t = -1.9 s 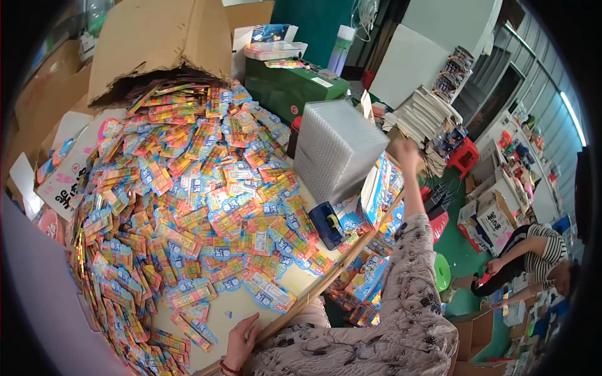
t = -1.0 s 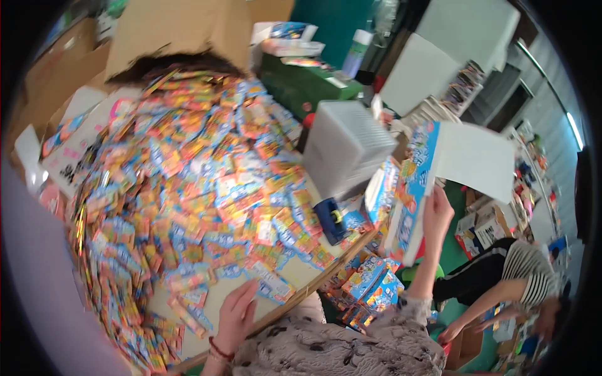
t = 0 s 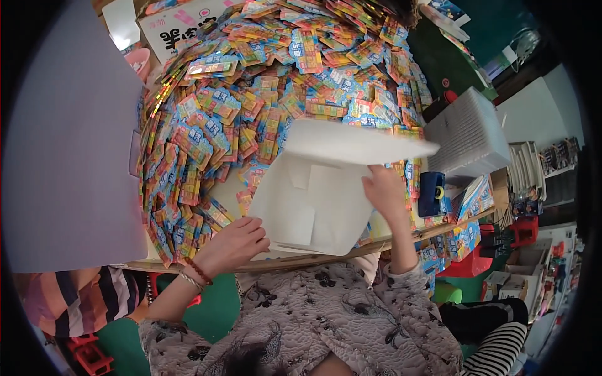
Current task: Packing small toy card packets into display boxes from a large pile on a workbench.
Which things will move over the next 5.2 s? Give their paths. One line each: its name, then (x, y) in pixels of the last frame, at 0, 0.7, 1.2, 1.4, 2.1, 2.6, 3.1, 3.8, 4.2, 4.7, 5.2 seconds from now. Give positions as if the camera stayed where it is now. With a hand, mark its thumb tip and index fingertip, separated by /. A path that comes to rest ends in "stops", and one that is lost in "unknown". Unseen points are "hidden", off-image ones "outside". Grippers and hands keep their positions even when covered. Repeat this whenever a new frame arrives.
white and blue cardboard display box: (315, 188) (315, 182) (311, 178) (306, 177) (285, 165) (293, 158) (293, 158) (293, 158) (277, 167) (234, 174) (181, 203)
clear ribbed plastic tray: (489, 127) (489, 127) (489, 127) (489, 127) (483, 124) (481, 127) (526, 86) (292, 190) (287, 203) (252, 203) (198, 234)
left hand: (265, 256)/(255, 243) (299, 232)/(293, 220) (312, 234)/(294, 230) (312, 231)/(293, 229) (300, 217)/(279, 216) (465, 191)/(485, 169) (466, 164)/(488, 153) (284, 239)/(245, 213) (303, 251)/(306, 231) (266, 259)/(277, 238) (221, 282)/(231, 258)
right hand: (367, 178)/(369, 171) (309, 197)/(305, 192) (303, 198)/(295, 192) (388, 190)/(386, 182) (493, 155)/(492, 154) (492, 142)/(492, 142) (548, 113)/(547, 110) (295, 150)/(288, 144) (276, 175)/(268, 168) (365, 173)/(366, 160) (244, 239)/(230, 214)

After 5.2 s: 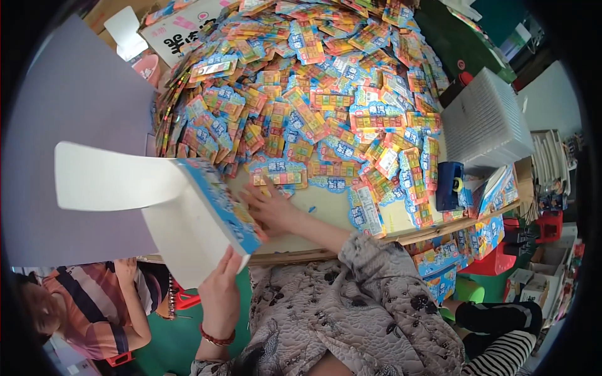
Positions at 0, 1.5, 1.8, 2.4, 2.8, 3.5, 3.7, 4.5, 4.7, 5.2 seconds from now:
white and blue cardboard display box: (183, 202) (241, 173) stops
clear ribbed plastic tray: (202, 230) (262, 203) stops
stack of colorful toy card packets: hidden hidden hidden hidden (327, 208) (333, 212) (335, 212) (379, 243) (395, 271) (346, 231)
colorful toy card packet: (366, 210) (366, 210) (368, 213) (367, 199) (366, 193) (367, 202) (368, 201) (399, 196) (423, 208) (381, 205)
left hand: (226, 275)/(235, 253) (346, 236)/(348, 211) (356, 224)/(346, 197) (360, 214)/(350, 192) (338, 226)/(310, 196) (318, 220)/(302, 187) (325, 223)/(319, 194) (368, 246)/(367, 233) (393, 271)/(397, 273) (347, 230)/(347, 227)
right hand: (256, 233)/(241, 209) (342, 186)/(332, 155) (340, 173)/(342, 158) (373, 224)/(374, 203) (372, 203)/(376, 189) (371, 210)/(377, 197) (371, 210)/(378, 197) (406, 212)/(412, 198) (432, 218)/(438, 204) (384, 213)/(389, 201)

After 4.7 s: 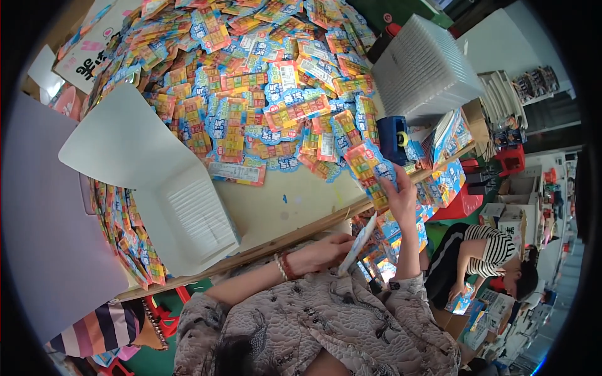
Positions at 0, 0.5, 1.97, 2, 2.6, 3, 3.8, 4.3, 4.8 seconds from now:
stack of colorful toy card packets: (358, 243) (293, 216) (302, 197) (302, 196) (299, 209) (296, 212) (304, 211) (303, 207) (299, 212)
colorful toy card packet: (371, 172) (320, 182) hidden hidden hidden hidden hidden hidden hidden
colorful toy card packet: (296, 109) (296, 109) (296, 109) (296, 109) (296, 109) (296, 109) (296, 109) (296, 109) (293, 184)
colorful toy card packet: (346, 133) (346, 133) (346, 133) (353, 136) (320, 153) hidden hidden hidden hidden
left hand: (356, 243)/(361, 244) (294, 214)/(294, 210) (284, 214)/(282, 193) (282, 215)/(278, 194) (287, 224)/(283, 209) (285, 227)/(279, 213) (294, 228)/(288, 207) (297, 226)/(278, 197) (291, 226)/(268, 198)
right hand: (384, 179)/(387, 164) (329, 187)/(331, 173) (358, 174)/(367, 158) (355, 165)/(368, 146) (336, 151)/(322, 133) (338, 156)/(333, 148) (368, 133)/(353, 124) (306, 156)/(300, 133) (320, 171)/(319, 167)

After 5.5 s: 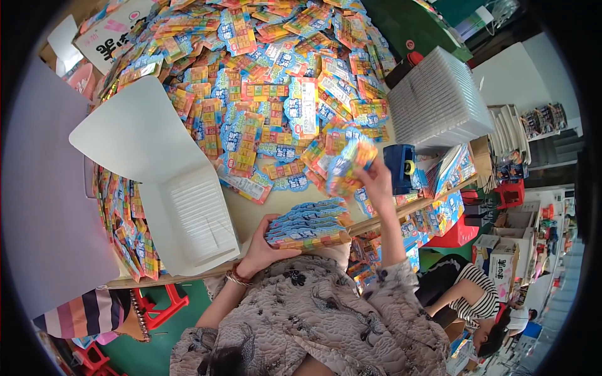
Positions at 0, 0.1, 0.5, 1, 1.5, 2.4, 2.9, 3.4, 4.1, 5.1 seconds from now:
stack of colorful toy card packets: (309, 226) (313, 223) (295, 220) (298, 227) (302, 227) (302, 226) (301, 222) (299, 223) (300, 217) (299, 215)
colorful toy card packet: (301, 107) (301, 107) (301, 107) (301, 107) (301, 107) (301, 107) (301, 107) (310, 192) hidden hidden
left hand: (299, 253)/(285, 218) (302, 253)/(288, 217) (290, 247)/(273, 215) (290, 240)/(274, 207) (290, 248)/(280, 213) (294, 250)/(280, 209) (293, 248)/(272, 203) (292, 245)/(274, 203) (294, 242)/(272, 192) (291, 243)/(268, 195)
right hand: (355, 170)/(358, 153) (343, 182)/(346, 167) (362, 167)/(362, 139) (338, 189)/(336, 182) (327, 189)/(307, 173) (348, 143)/(348, 144) (299, 127)/(309, 98) (335, 182)/(322, 179) (329, 167)/(321, 161) (331, 210)/(328, 188)

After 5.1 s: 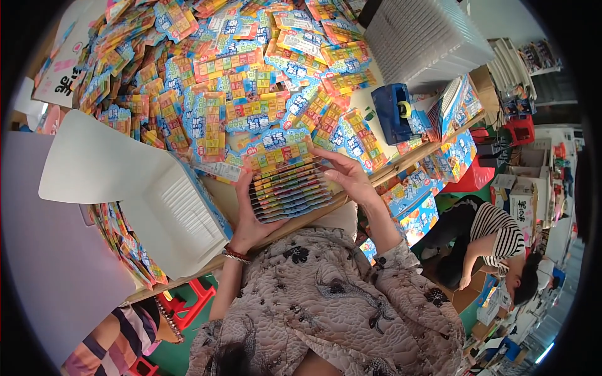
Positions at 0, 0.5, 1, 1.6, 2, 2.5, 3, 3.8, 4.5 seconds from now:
stack of colorful toy card packets: (290, 186) (289, 187) (291, 187) (291, 215) (151, 258) (184, 239) (184, 228) (195, 227) (205, 216)
left hand: (289, 217)/(251, 172) (292, 216)/(243, 168) (292, 216)/(246, 168) (295, 245)/(261, 209) (176, 277)/(123, 254) (203, 258)/(165, 222) (208, 244)/(165, 219) (217, 254)/(182, 206) (213, 248)/(187, 204)
right hand: (324, 173)/(317, 149) (321, 174)/(317, 150) (326, 171)/(320, 149) (328, 180)/(319, 154) (215, 189)/(209, 146) (222, 244)/(214, 227) (227, 222)/(219, 220) (224, 220)/(222, 220) (269, 168)/(260, 141)

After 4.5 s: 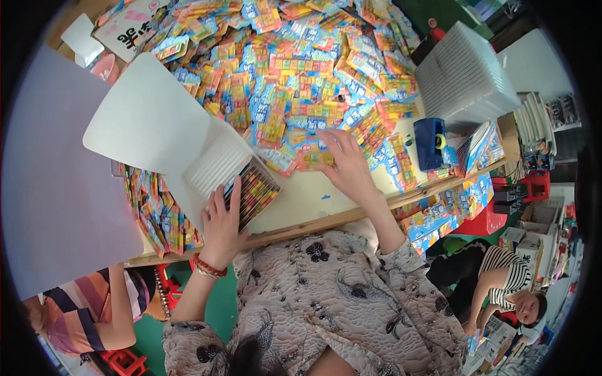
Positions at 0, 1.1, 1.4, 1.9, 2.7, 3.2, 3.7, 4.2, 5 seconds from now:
stack of colorful toy card packets: (250, 193) (239, 200) stops
small stack of colorful toy card packets: hidden hidden (348, 123) (331, 114) (340, 163) (336, 177) (332, 189) (344, 196) (335, 201)
colorful toy card packet: (276, 160) (276, 160) (276, 160) (276, 160) (276, 160) (276, 160) (276, 160) (276, 160) (322, 179)
left hand: (242, 230)/(233, 178) (293, 219)/(281, 176) (313, 138)/(279, 116) (289, 135)/(261, 130) (331, 167)/(323, 154) (325, 197)/(316, 178) (319, 207)/(313, 194) (327, 213)/(324, 191) (324, 212)/(303, 179)
right hand: (319, 166)/(319, 139) (373, 135)/(355, 109) (367, 134)/(354, 99) (353, 126)/(349, 100) (359, 174)/(354, 158) (361, 155)/(357, 133) (313, 120)/(300, 117) (300, 155)/(277, 151) (343, 189)/(331, 178)

